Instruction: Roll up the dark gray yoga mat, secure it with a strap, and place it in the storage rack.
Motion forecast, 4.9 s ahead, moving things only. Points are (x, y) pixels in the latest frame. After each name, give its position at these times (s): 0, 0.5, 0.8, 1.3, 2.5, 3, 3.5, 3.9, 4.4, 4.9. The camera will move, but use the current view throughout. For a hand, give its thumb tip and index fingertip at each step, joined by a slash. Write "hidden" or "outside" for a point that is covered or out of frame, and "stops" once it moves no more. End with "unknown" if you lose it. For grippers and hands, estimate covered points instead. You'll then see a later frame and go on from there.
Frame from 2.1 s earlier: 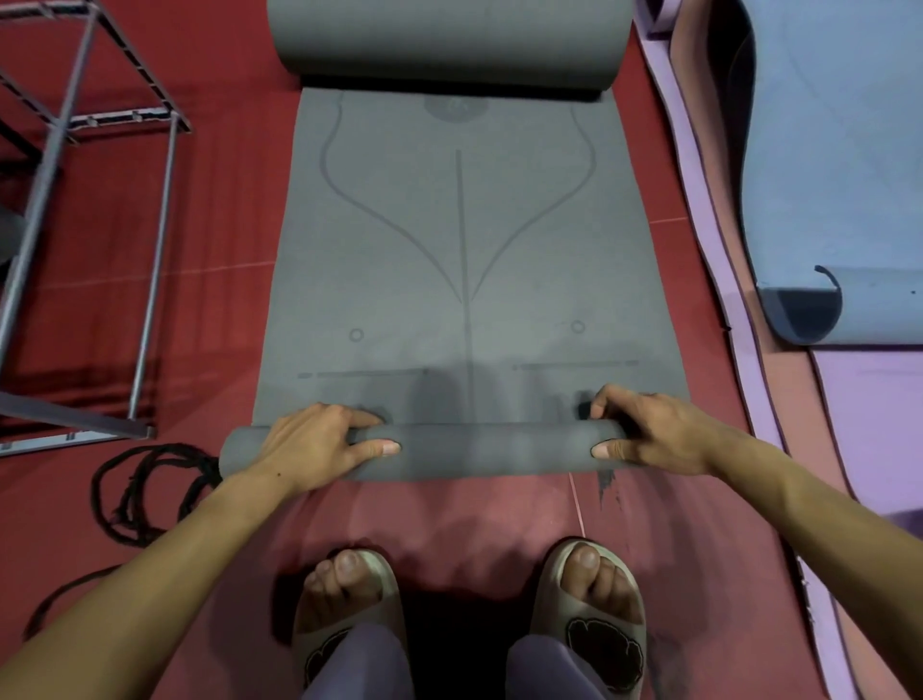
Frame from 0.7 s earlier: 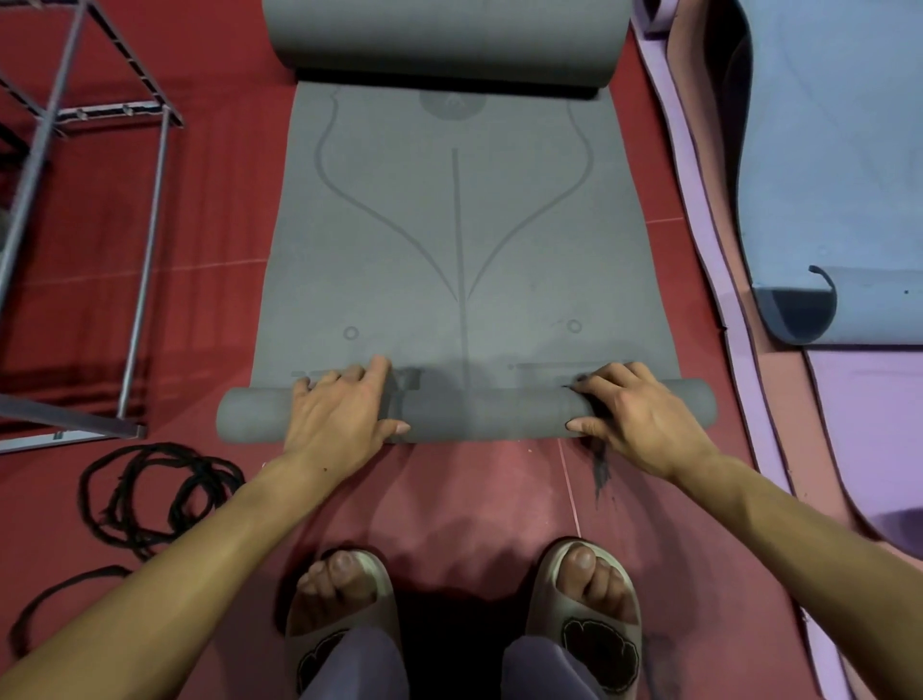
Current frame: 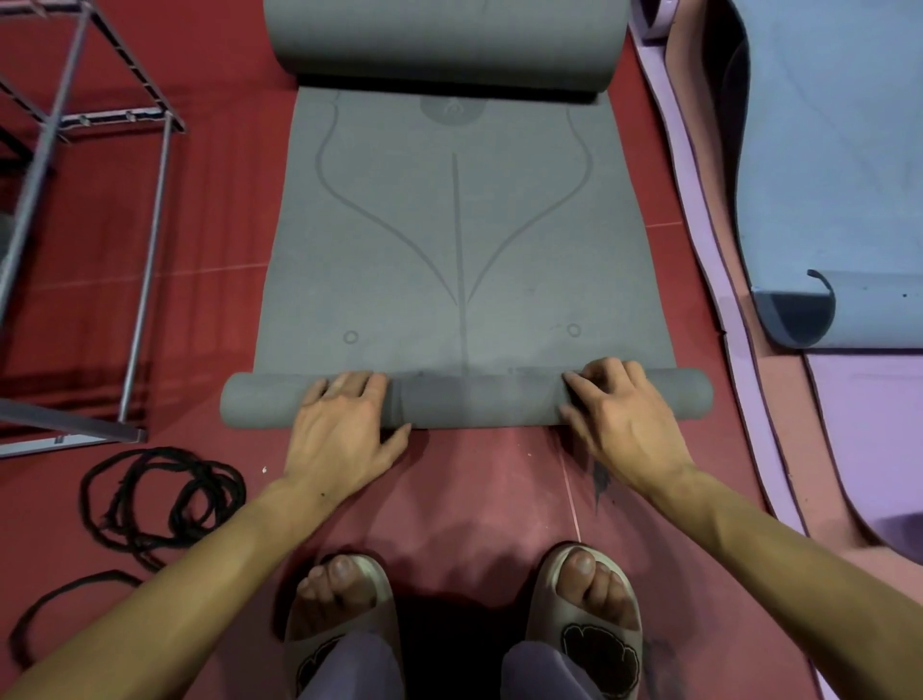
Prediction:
dark gray yoga mat: (460, 240) (459, 231) (460, 231) (456, 271) (456, 250) (454, 240) (455, 234) (456, 230) (452, 285) (452, 288)
left hand: (405, 428)/(378, 395) (409, 416)/(383, 365) (410, 399)/(387, 364) (400, 449)/(382, 433) (420, 427)/(403, 377) (409, 395)/(384, 372) (413, 404)/(391, 350) (408, 409)/(389, 351) (398, 469)/(399, 415) (400, 452)/(405, 398)
right hand: (564, 406)/(576, 378) (558, 405)/(574, 361) (553, 396)/(566, 363) (559, 447)/(572, 413) (548, 438)/(570, 395) (542, 417)/(556, 369) (548, 390)/(570, 364) (559, 402)/(563, 344) (571, 474)/(553, 414) (565, 444)/(549, 389)

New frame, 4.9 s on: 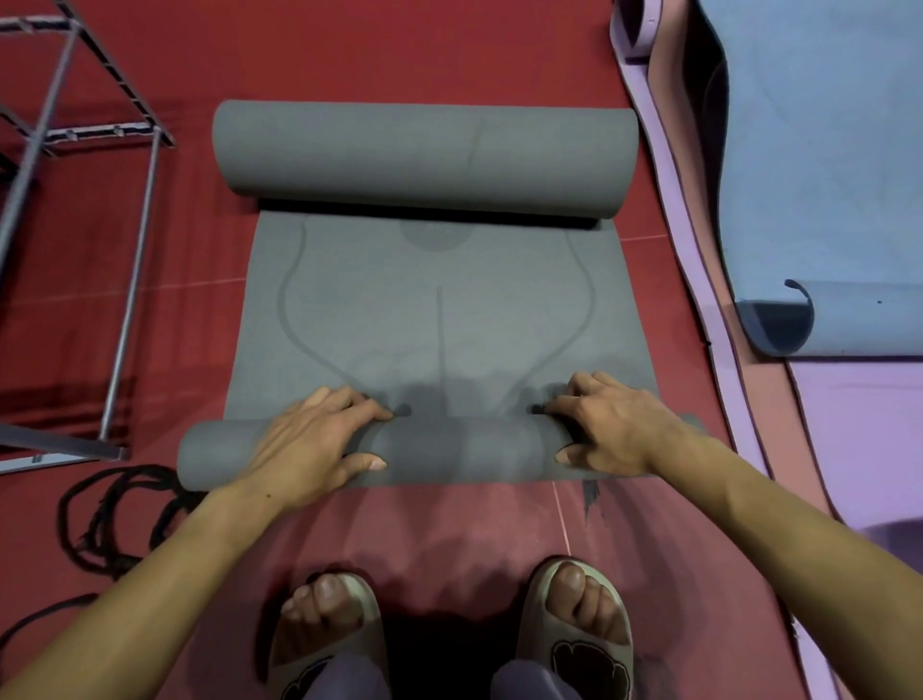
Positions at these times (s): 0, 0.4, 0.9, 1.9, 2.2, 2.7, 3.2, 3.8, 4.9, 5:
dark gray yoga mat: (440, 300) (441, 286) (439, 281) (440, 267) (441, 263) (440, 322) (444, 324) (438, 304) (440, 294) (441, 294)
left hand: (388, 466)/(394, 411) (408, 463)/(399, 394) (405, 419)/(393, 384) (417, 432)/(374, 370) (418, 418)/(371, 364) (405, 480)/(375, 412) (405, 450)/(384, 391) (399, 422)/(400, 382) (405, 430)/(386, 360) (401, 429)/(386, 361)
right hand: (554, 456)/(538, 400) (558, 431)/(549, 397) (566, 405)/(573, 396) (546, 427)/(543, 360) (542, 412)/(551, 359) (548, 456)/(546, 438) (540, 439)/(551, 402) (530, 425)/(551, 373) (563, 422)/(563, 355) (562, 422)/(561, 359)

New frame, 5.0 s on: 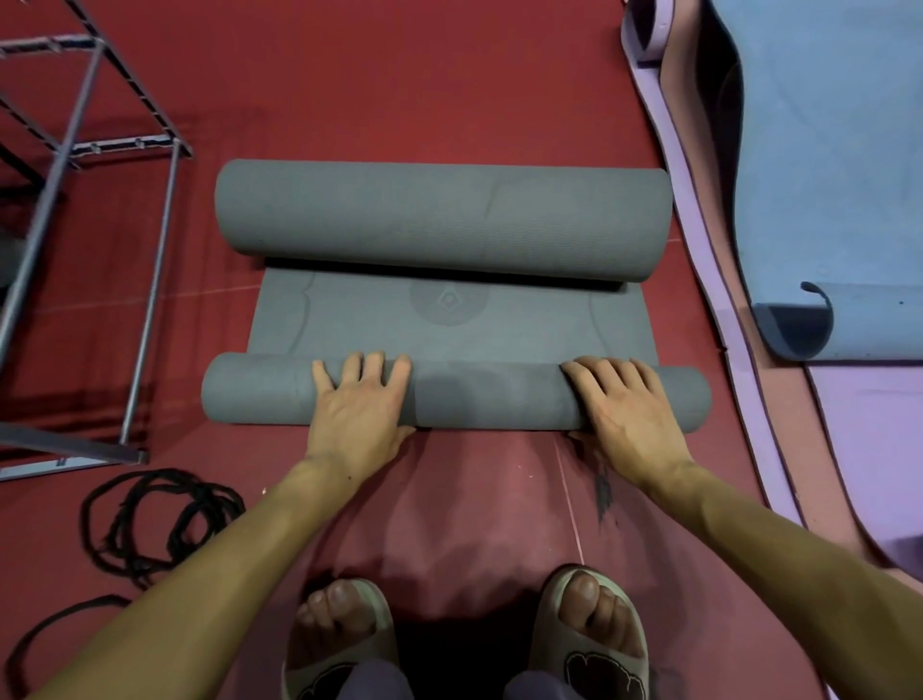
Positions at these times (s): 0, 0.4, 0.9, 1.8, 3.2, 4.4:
dark gray yoga mat: (451, 300) (461, 348) (459, 374) (464, 355) (461, 332) (456, 365)
left hand: (412, 435)/(397, 368) (418, 467)/(403, 386) (426, 476)/(402, 393) (426, 412)/(402, 368) (431, 417)/(408, 357) (428, 404)/(414, 380)
right hand: (573, 429)/(572, 365) (583, 489)/(553, 421) (586, 482)/(584, 420) (579, 409)/(572, 379) (583, 447)/(573, 356) (523, 426)/(519, 364)

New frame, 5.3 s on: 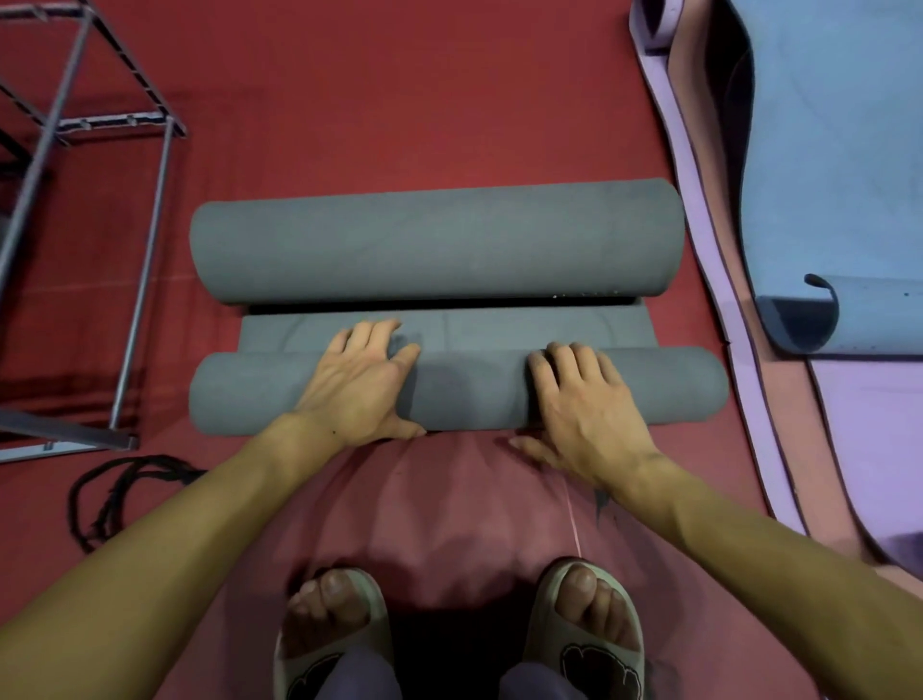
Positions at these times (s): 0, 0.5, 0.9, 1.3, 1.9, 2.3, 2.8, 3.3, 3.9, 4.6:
dark gray yoga mat: (451, 323) (452, 324) (450, 377) (445, 363) (440, 336) (445, 365) (445, 358) (451, 355) (443, 345) (440, 321)
left hand: (435, 437)/(416, 347) (430, 428)/(412, 347) (422, 483)/(419, 414) (430, 436)/(420, 326) (448, 486)/(445, 411) (444, 428)/(432, 386) (449, 454)/(417, 382) (445, 442)/(415, 366) (432, 401)/(395, 345) (430, 404)/(397, 332)
right hand: (518, 431)/(550, 366) (536, 431)/(534, 343) (545, 482)/(529, 406) (548, 508)/(516, 429) (547, 491)/(521, 409) (535, 430)/(531, 381) (524, 430)/(545, 375) (554, 467)/(540, 366) (545, 434)/(515, 351) (537, 421)/(530, 333)

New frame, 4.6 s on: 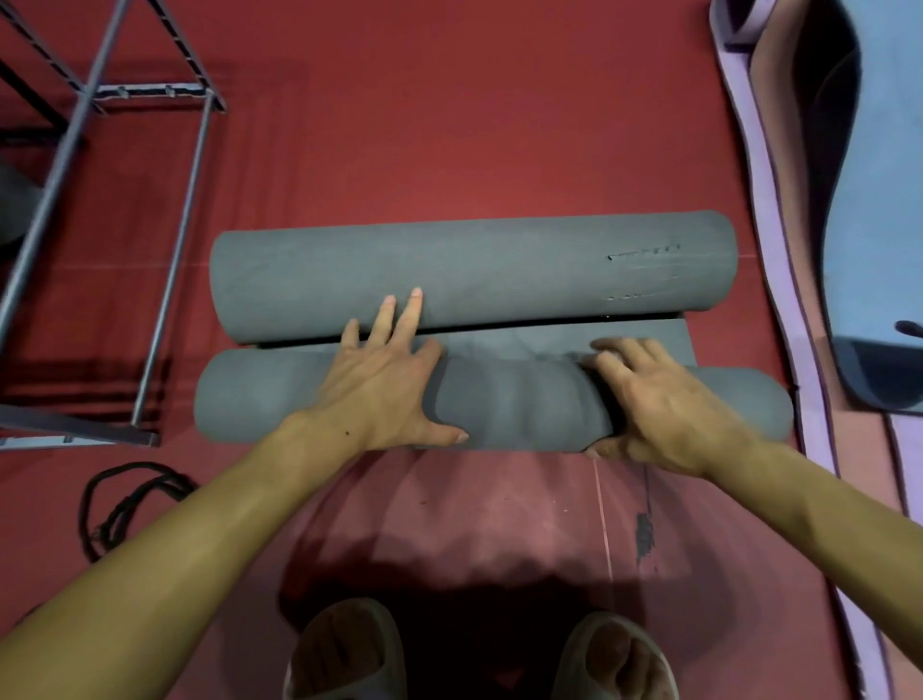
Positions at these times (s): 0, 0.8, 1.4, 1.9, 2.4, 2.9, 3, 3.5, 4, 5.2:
dark gray yoga mat: (487, 343) (494, 337) (484, 364) (477, 365) (479, 355) (478, 337) (480, 338) (480, 371) (482, 359) (490, 363)
left hand: (472, 437)/(438, 349) (479, 430)/(457, 331) (473, 435)/(447, 338) (464, 454)/(445, 363) (463, 421)/(445, 346) (459, 437)/(437, 363) (461, 426)/(444, 349) (436, 447)/(416, 345) (439, 442)/(422, 330) (443, 430)/(427, 344)
right hand: (587, 465)/(584, 364) (605, 451)/(597, 340) (618, 490)/(563, 393) (610, 458)/(573, 366) (610, 416)/(611, 350) (600, 482)/(620, 377) (605, 462)/(617, 366) (610, 464)/(581, 397) (548, 489)/(566, 364) (581, 456)/(550, 355)

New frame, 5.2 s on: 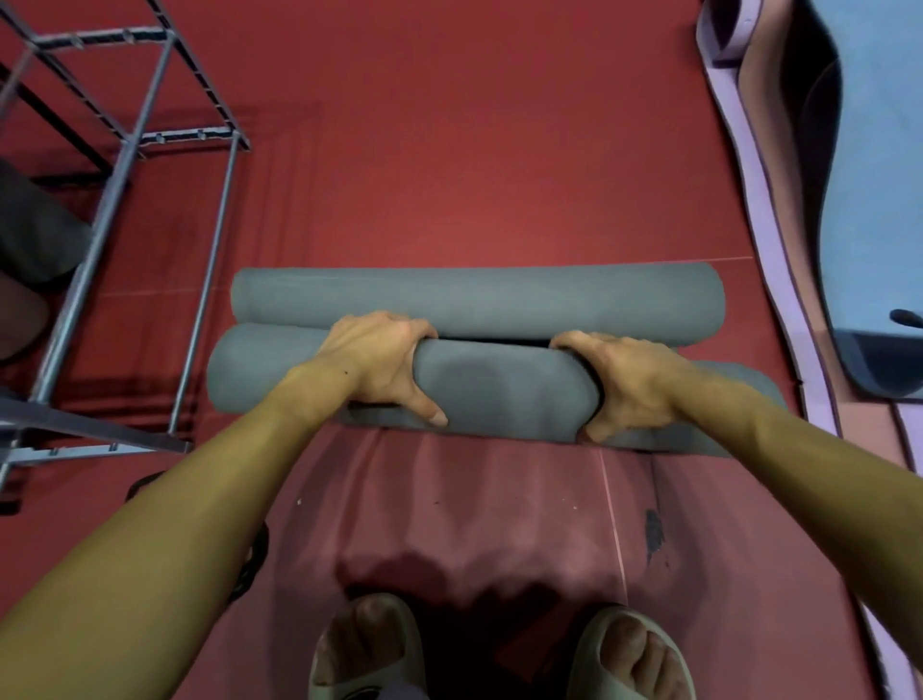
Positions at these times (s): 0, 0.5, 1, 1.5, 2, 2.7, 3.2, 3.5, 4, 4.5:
dark gray yoga mat: (493, 364) (493, 404) (497, 378) (500, 364) (498, 349) (504, 330) (502, 308) (502, 303) (502, 292) (501, 416)
left hand: (451, 427)/(434, 350) (455, 453)/(447, 364) (456, 361)/(448, 341) (468, 416)/(440, 331) (471, 372)/(441, 308) (471, 320)/(437, 293) (476, 317)/(437, 265) (463, 353)/(440, 263) (459, 348)/(444, 261) (454, 446)/(456, 379)
right hand: (583, 449)/(551, 355) (602, 487)/(547, 400) (553, 447)/(557, 352) (557, 384)/(571, 337) (556, 349)/(565, 321) (533, 397)/(565, 299) (536, 349)/(564, 276) (541, 363)/(578, 269) (561, 365)/(574, 259) (582, 482)/(560, 391)

